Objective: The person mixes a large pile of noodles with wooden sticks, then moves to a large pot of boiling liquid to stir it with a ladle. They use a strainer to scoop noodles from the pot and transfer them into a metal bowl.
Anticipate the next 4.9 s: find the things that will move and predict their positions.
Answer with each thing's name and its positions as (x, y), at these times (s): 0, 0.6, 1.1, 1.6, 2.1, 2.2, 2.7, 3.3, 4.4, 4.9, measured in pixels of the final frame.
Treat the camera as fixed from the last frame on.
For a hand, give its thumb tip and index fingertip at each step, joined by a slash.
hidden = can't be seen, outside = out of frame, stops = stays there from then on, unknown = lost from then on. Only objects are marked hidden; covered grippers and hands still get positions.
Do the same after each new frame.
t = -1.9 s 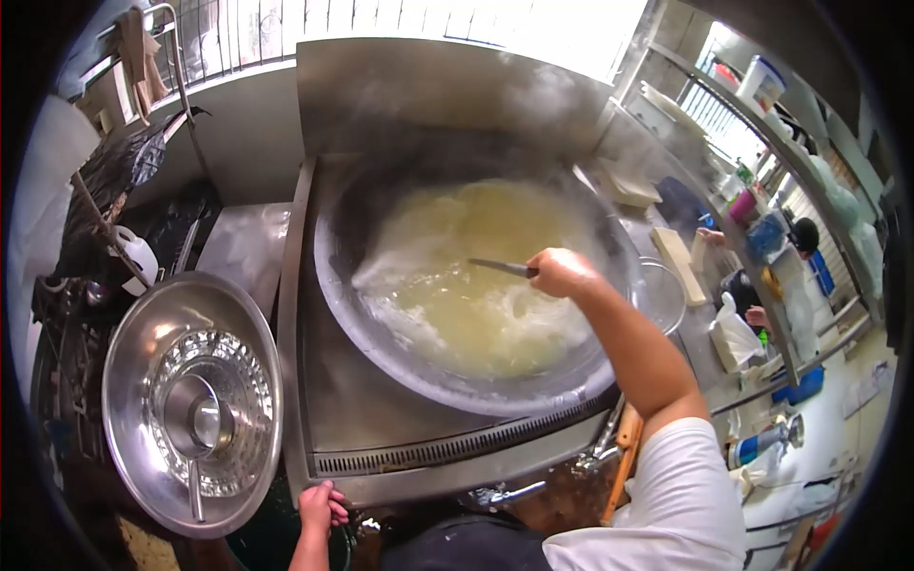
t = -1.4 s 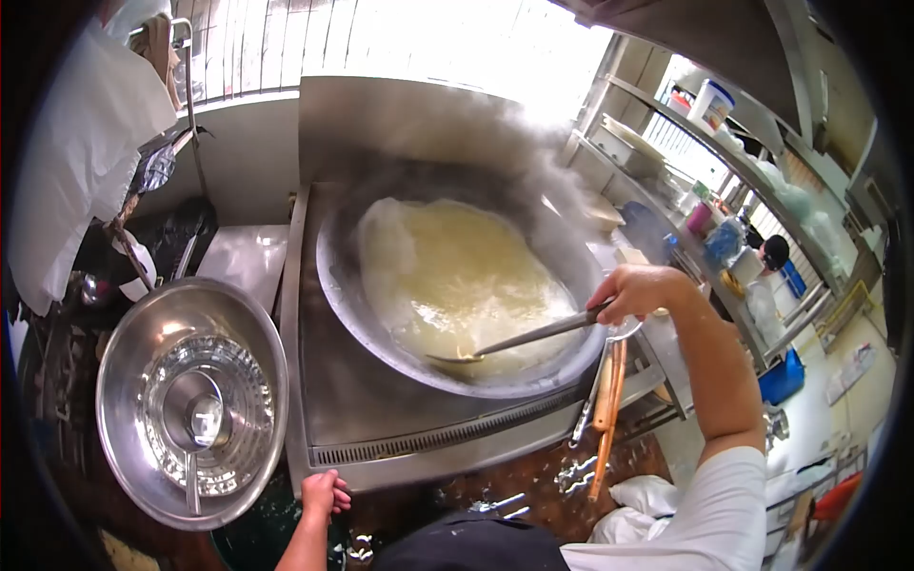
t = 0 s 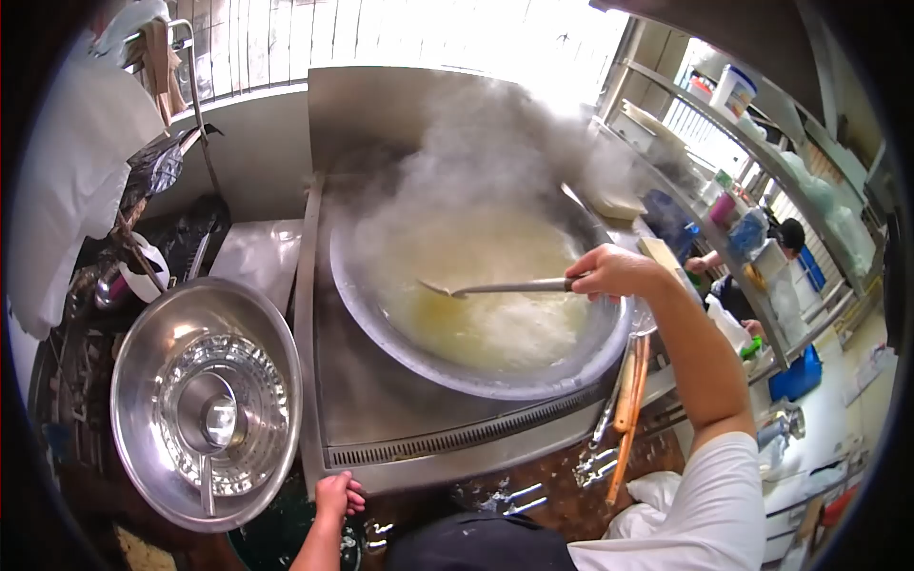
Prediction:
long metal spatula: (507, 287) (470, 297) (481, 250) (581, 294) (579, 316) (568, 303) (523, 245) (621, 311) (522, 261) (598, 307)
right hand: (574, 287)/(570, 280) (503, 299)/(498, 298) (499, 264)/(499, 264) (644, 282)/(637, 271) (609, 315)/(608, 313) (592, 309)/(591, 307) (545, 264)/(541, 262) (686, 297)/(674, 281) (541, 274)/(535, 270) (671, 300)/(663, 287)

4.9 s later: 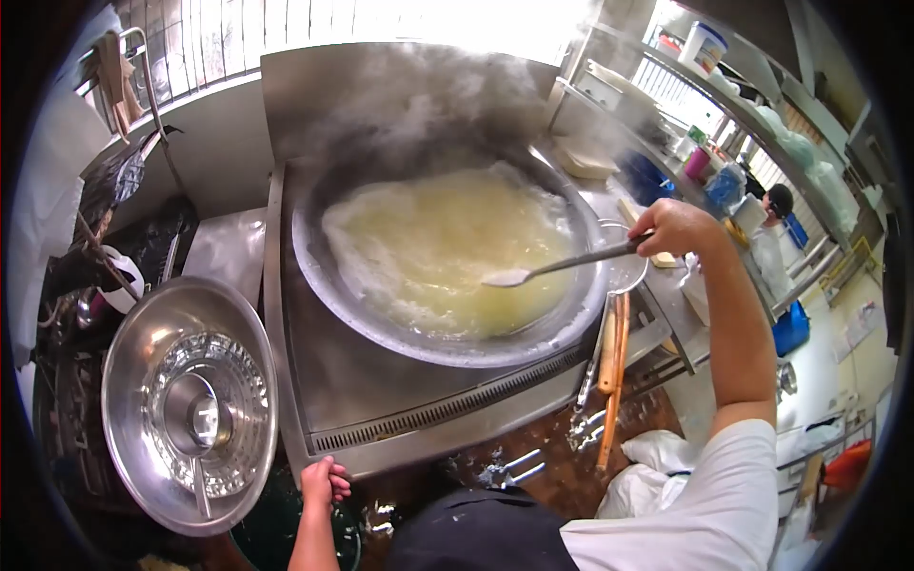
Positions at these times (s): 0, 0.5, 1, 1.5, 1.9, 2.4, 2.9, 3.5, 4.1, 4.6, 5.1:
long metal spatula: (566, 264) (530, 284) (471, 207) (513, 229) (567, 304) (486, 257) (456, 213) (542, 304) (451, 227) (457, 223) (510, 295)
right hand: (643, 253)/(634, 239) (567, 279)/(559, 273) (491, 211)/(492, 211) (565, 234)/(560, 226) (644, 282)/(634, 270) (519, 254)/(513, 252) (482, 227)/(476, 224) (625, 271)/(613, 261) (475, 227)/(474, 227) (490, 233)/(487, 227) (601, 274)/(592, 263)

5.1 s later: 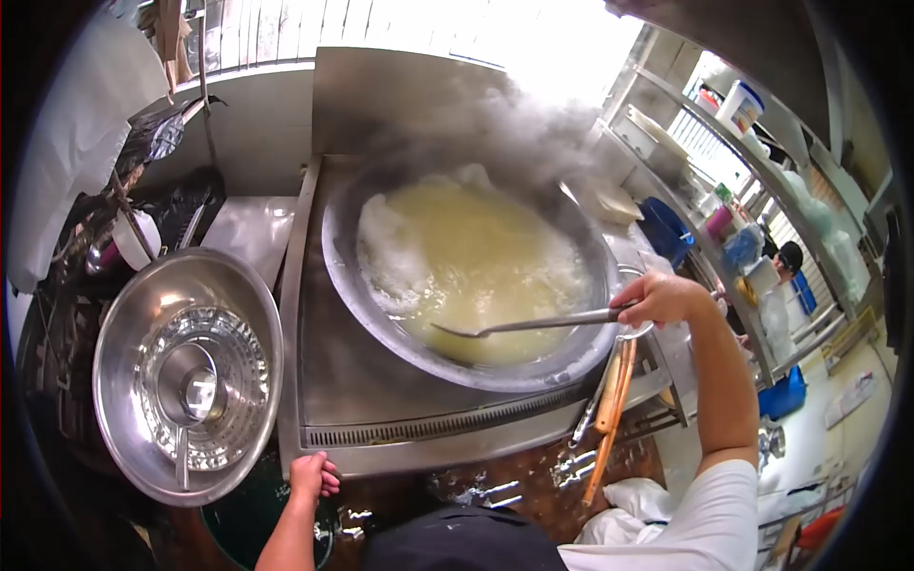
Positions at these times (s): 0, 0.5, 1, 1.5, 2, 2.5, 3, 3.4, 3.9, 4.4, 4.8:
long metal spatula: (531, 324) (476, 272) (470, 254) (497, 283) (459, 288) (465, 259) (551, 372) (680, 393) (707, 391) (703, 391) (673, 390)
left hand: (321, 451)/(330, 466) (319, 454)/(330, 471) (314, 452)/(326, 471) (319, 449)/(330, 466) (319, 452)/(330, 469) (316, 452)/(328, 470) (329, 462)/(344, 470) (470, 502)/(471, 505) (590, 449)/(586, 435) (631, 350)/(634, 339) (621, 346)/(615, 341)
right hand: (620, 316)/(613, 305) (512, 263)/(509, 260) (486, 267)/(487, 263) (576, 294)/(568, 285) (497, 290)/(491, 285) (475, 273)/(474, 270) (616, 428)/(611, 407) (714, 454)/(718, 435) (740, 429)/(741, 416) (732, 433)/(733, 423) (697, 430)/(701, 417)

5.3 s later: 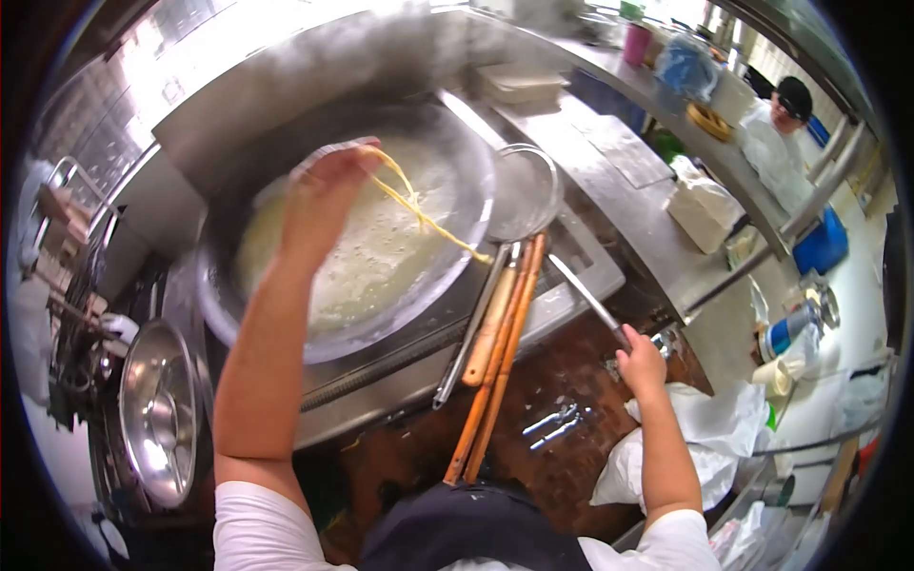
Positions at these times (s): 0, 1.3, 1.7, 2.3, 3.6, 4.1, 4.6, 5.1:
mesh skimmer with metal handle: (506, 247) (506, 247) (506, 247) (506, 247) (524, 123) (421, 174) (319, 252) (282, 280)
single noodle strand: (416, 208) (126, 505) hidden hidden hidden hidden hidden hidden
left hand: (370, 162)/(372, 152) (106, 489)/(107, 494) (105, 467)/(108, 462) unknown
right hand: (620, 351)/(629, 323) (334, 427)/(333, 409) (307, 471)/(317, 454) unknown

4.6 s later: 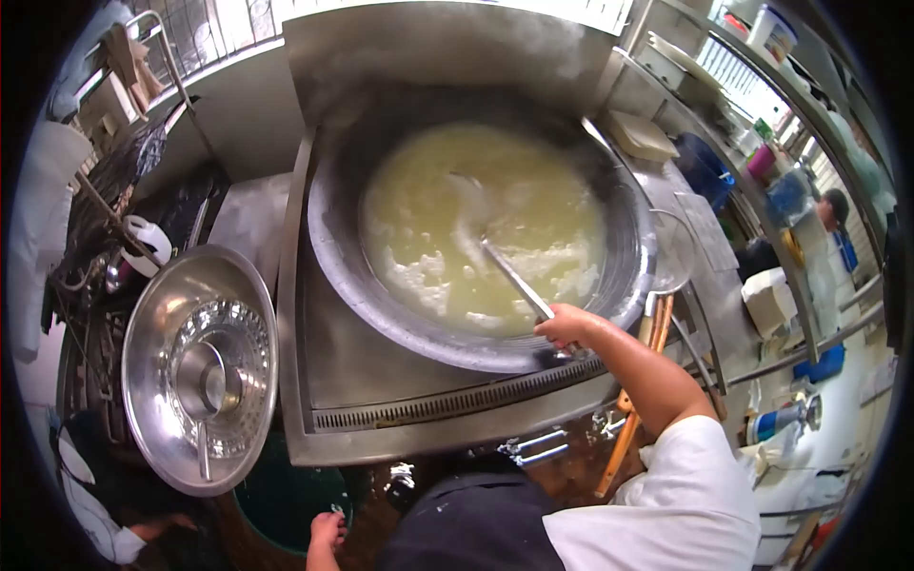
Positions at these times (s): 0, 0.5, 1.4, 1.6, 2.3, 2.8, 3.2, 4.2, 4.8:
mesh skimmer with metal handle: (486, 244) (470, 270) (464, 273) (506, 266) (452, 284) (518, 232) (555, 292) (236, 441) (91, 453)
clump of yellow noodles: hidden (404, 228) (428, 235) (459, 235) (434, 240) (473, 151) (530, 245) (209, 363) (67, 447)
left hand: (340, 512)/(342, 516) (341, 508)/(340, 512) (338, 518)/(338, 523) (339, 499)/(338, 504) (347, 527)/(347, 530) (343, 500)/(340, 502) (347, 512)/(343, 514) (354, 520)/(394, 512) (136, 521)/(136, 515)
right hand: (537, 330)/(541, 327) (531, 369)/(520, 367) (520, 371)/(509, 366) (553, 368)/(547, 364) (508, 380)/(500, 376) (591, 407)/(569, 392) (587, 400)/(578, 393) (384, 566)/(379, 541) (347, 541)/(341, 542)

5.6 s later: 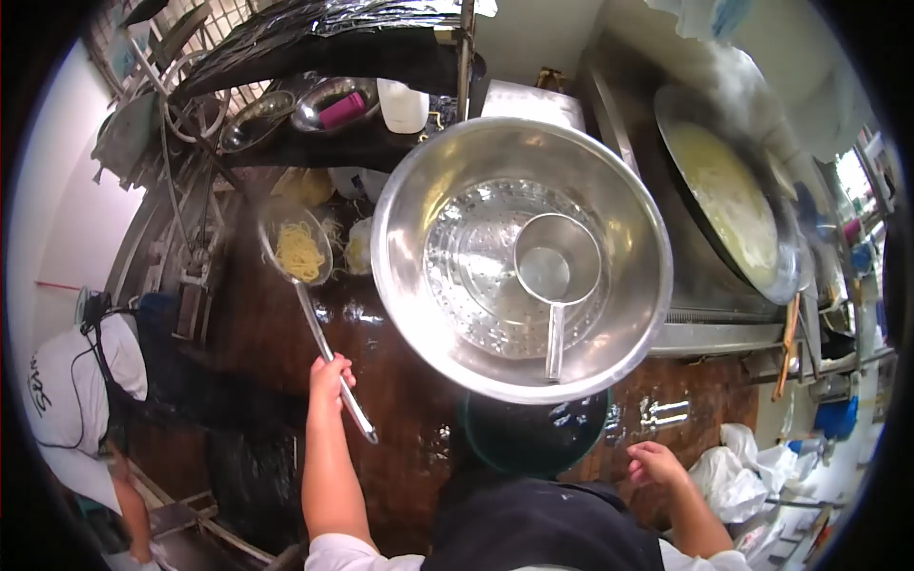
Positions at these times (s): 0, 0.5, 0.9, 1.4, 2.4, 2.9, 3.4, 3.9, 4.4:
mesh skimmer with metal handle: (300, 285) (325, 264) (347, 310) (730, 320) (783, 222) (745, 198) (773, 202) (782, 219) (744, 207)
left hand: (345, 359)/(338, 355) (352, 331)/(345, 330) (441, 401)/(435, 398) (742, 426)/(743, 397) (636, 437)/(631, 440) (615, 448)/(613, 450) (621, 413)/(615, 417) (621, 416)/(614, 421) (616, 428)/(611, 431)
right hand: (633, 448)/(631, 451) (637, 475)/(639, 475) (650, 470)/(646, 459) (732, 438)/(726, 432) (781, 266)/(780, 263) (749, 242)/(749, 244) (784, 255)/(779, 255) (789, 267)/(789, 263) (759, 265)/(755, 262)

